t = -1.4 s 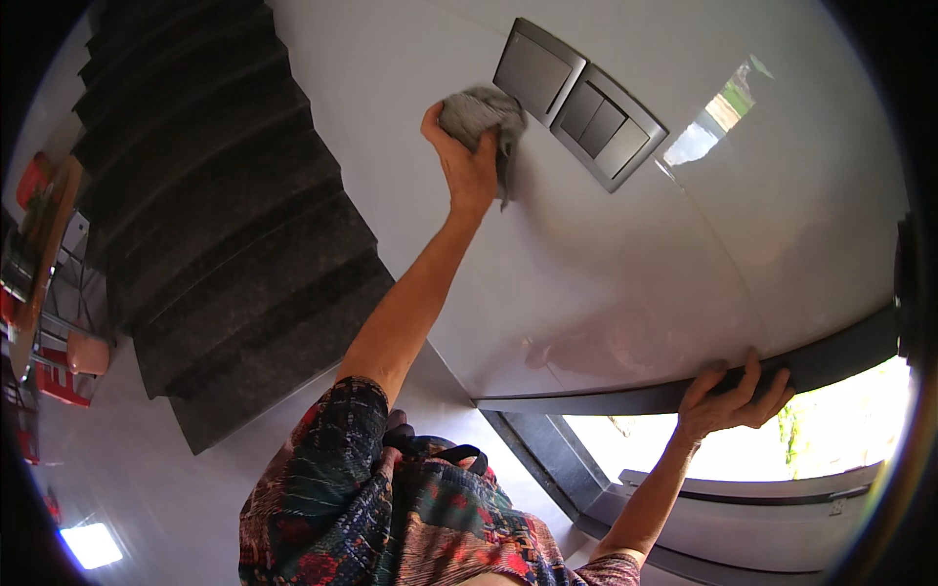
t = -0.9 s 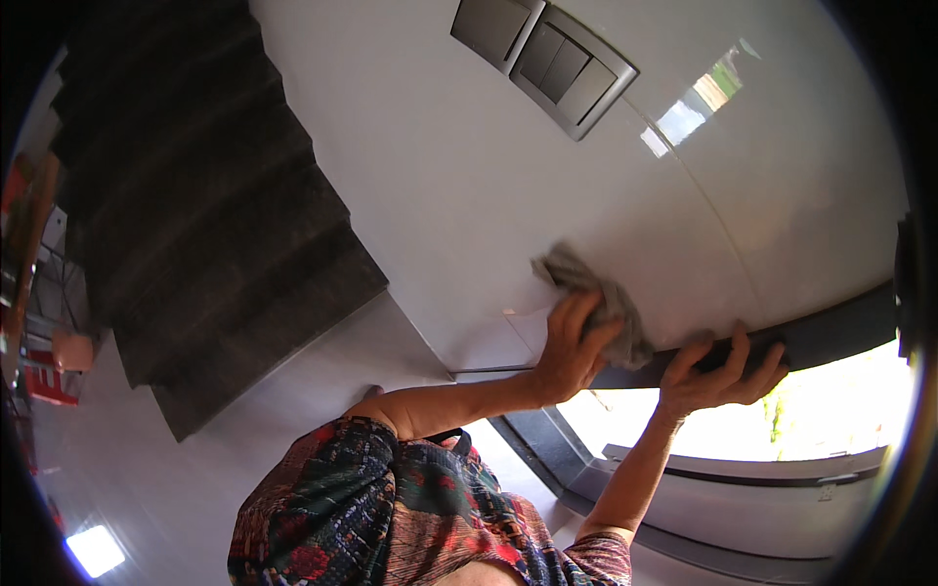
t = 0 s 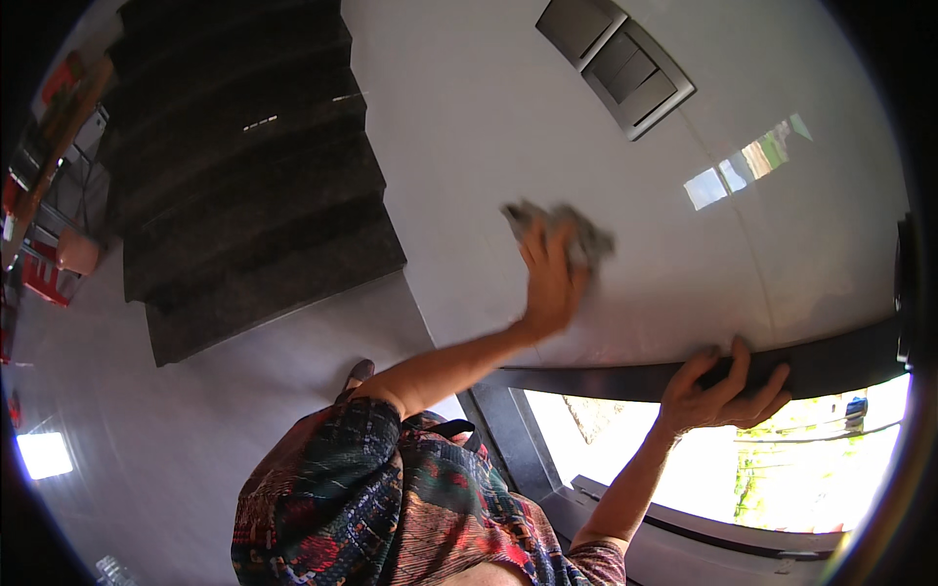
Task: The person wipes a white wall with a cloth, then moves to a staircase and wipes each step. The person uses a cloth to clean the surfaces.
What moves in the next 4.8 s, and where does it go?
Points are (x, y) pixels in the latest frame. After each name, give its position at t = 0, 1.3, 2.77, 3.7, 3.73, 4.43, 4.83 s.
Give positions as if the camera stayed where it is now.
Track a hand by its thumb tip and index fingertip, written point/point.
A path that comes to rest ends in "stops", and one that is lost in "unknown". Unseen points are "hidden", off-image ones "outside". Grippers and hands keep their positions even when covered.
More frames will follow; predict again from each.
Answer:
gray cleaning cloth: (564, 237) (488, 251) (537, 141) (747, 297) (759, 294) (610, 296) (518, 225)
left hand: (574, 268)/(565, 223) (486, 245)/(463, 229) (537, 163)/(529, 126) (725, 351)/(755, 354) (736, 348)/(767, 350) (602, 338)/(615, 337) (515, 234)/(508, 198)
right hand: (725, 350)/(745, 339) (742, 424)/(762, 424) (729, 451)/(742, 446) (707, 391)/(741, 400) (708, 393)/(743, 402) (728, 409)/(760, 413) (730, 395)/(756, 399)

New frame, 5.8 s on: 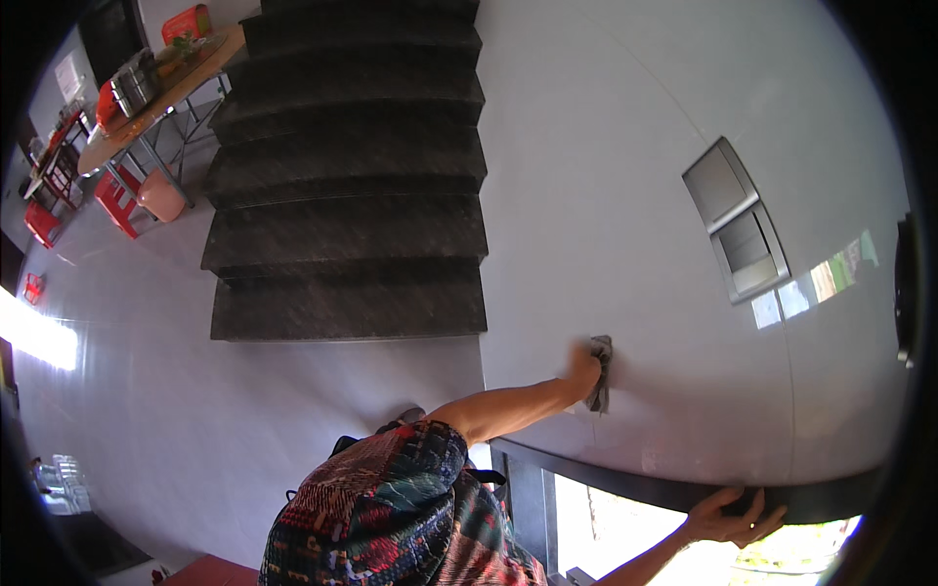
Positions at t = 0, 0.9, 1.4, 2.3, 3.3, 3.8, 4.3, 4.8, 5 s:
gray cleaning cloth: (598, 371) (604, 393) (576, 418) (599, 362) (557, 293) (547, 187) (521, 265) (554, 249) (527, 266)
left hand: (589, 360)/(582, 353) (607, 399)/(618, 372) (563, 443)/(576, 438) (317, 431)/(321, 435) (388, 399)/(391, 405) (377, 264)/(379, 233) stops
right hand: (749, 487)/(766, 490) (750, 484)/(762, 489) (559, 431)/(587, 404) (587, 353)/(586, 341) (543, 291)/(539, 279) (540, 185)/(534, 170) (511, 266)/(509, 254) (555, 249)/(548, 231) (524, 268)/(517, 251)

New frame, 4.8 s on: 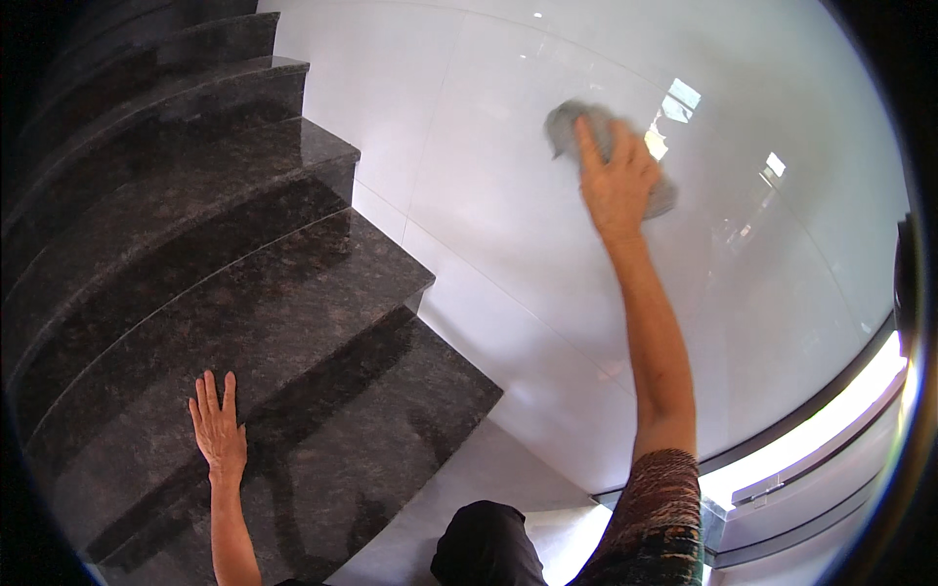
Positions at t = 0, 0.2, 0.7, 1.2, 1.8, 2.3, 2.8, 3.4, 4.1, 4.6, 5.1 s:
gray cleaning cloth: (605, 152) (533, 238) (614, 206) (526, 241) (548, 285) (713, 163) (558, 362) (797, 376) (583, 310) (612, 430) (570, 391)
right hand: (598, 158)/(583, 124) (523, 249)/(500, 225) (611, 222)/(596, 186) (523, 245)/(508, 220) (545, 294)/(528, 271) (688, 187)/(718, 157) (552, 371)/(536, 355) (777, 376)/(805, 378) (584, 315)/(583, 298) (609, 439)/(602, 429) (568, 392)/(566, 380)

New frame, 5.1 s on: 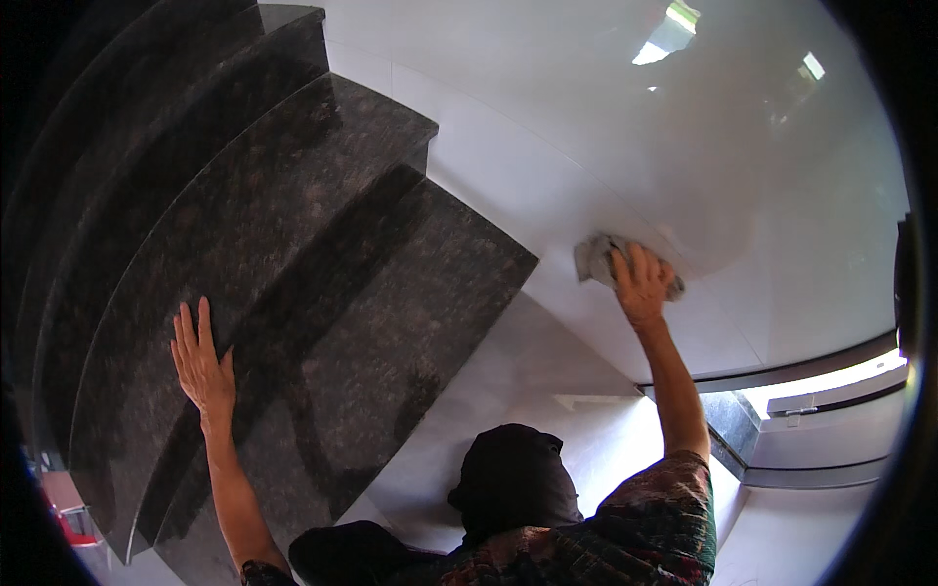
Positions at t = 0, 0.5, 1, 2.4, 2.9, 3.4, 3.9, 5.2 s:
gray cleaning cloth: (623, 265) (500, 243) (419, 324) (445, 335) (495, 332) (447, 427) (414, 273) (281, 363)
left hand: (220, 350)/(200, 301) (223, 350)/(202, 299) (223, 352)/(202, 300) (216, 352)/(196, 305) (214, 346)/(195, 301) (217, 353)/(194, 307) (323, 436)/(291, 401) (297, 425)/(265, 402)
right hand: (621, 266)/(617, 250) (485, 259)/(506, 228) (426, 338)/(411, 308) (454, 348)/(453, 323) (483, 314)/(477, 315) (466, 428)/(465, 427) (418, 287)/(420, 258) (284, 383)/(284, 361)

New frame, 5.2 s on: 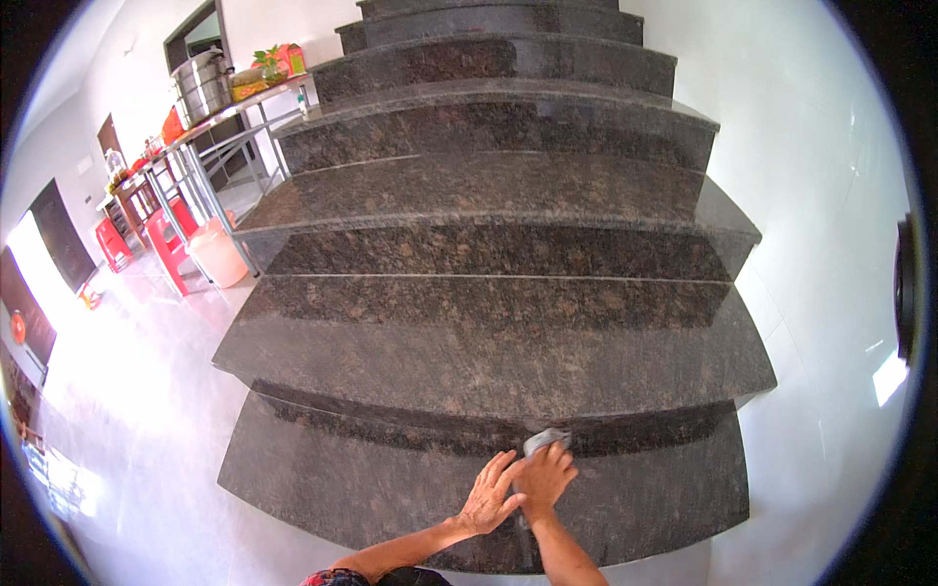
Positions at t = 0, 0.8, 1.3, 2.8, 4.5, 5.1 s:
gray cleaning cloth: (544, 447) (531, 488) (544, 485) (253, 424) (332, 520) (300, 452)
left hand: (526, 496)/(522, 461) (503, 472)/(507, 462) (575, 506)/(591, 488) (265, 404)/(252, 397) (392, 530)/(365, 517) (347, 468)/(327, 445)
right hand: (530, 460)/(547, 447) (597, 489)/(594, 475) (618, 481)/(626, 466) (658, 482)/(666, 463) (631, 472)/(638, 454) (534, 491)/(522, 473)

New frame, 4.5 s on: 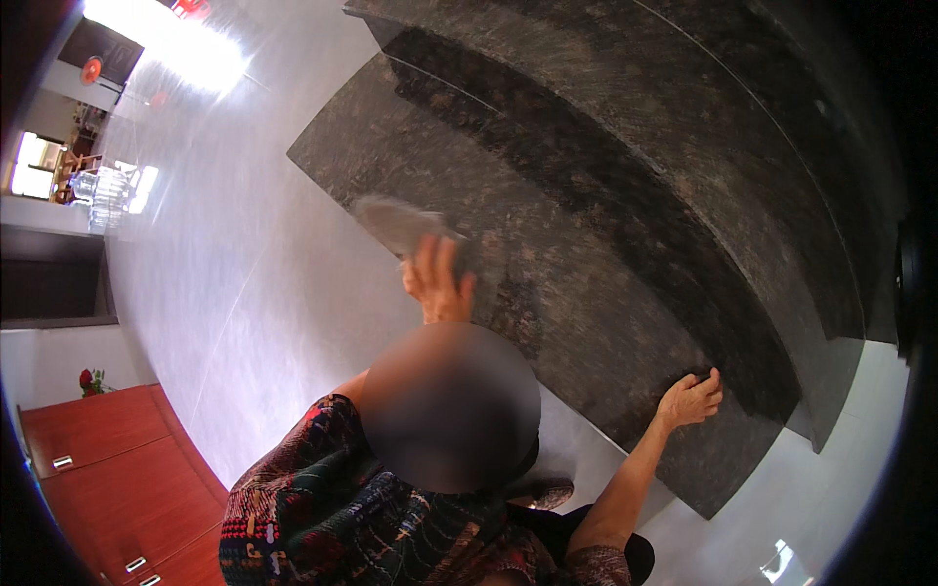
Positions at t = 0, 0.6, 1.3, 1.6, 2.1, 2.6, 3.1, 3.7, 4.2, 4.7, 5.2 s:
gray cleaning cloth: (410, 234) (409, 140) (399, 109) (440, 133) (431, 155) (669, 377) (756, 232) outside (665, 48) (737, 96) (832, 248)
left hand: (473, 276)/(452, 247) (458, 179)/(449, 143) (441, 122)/(418, 95) (470, 153)/(459, 119) (357, 118)/(359, 101) (393, 155)/(397, 121) (417, 48)/outside (434, 61)/(422, 6) (456, 46)/(443, 4) (542, 49)/(526, 13) (526, 47)/(521, 7)
right hand: (699, 378)/(715, 369) (633, 325)/(638, 298) (597, 290)/(607, 264) (528, 212)/(558, 180) (426, 162)/(454, 130) (664, 373)/(692, 373) (743, 202)/(762, 196) outside (617, 28)/(627, 22) (703, 72)/(716, 64) (818, 216)/(831, 216)

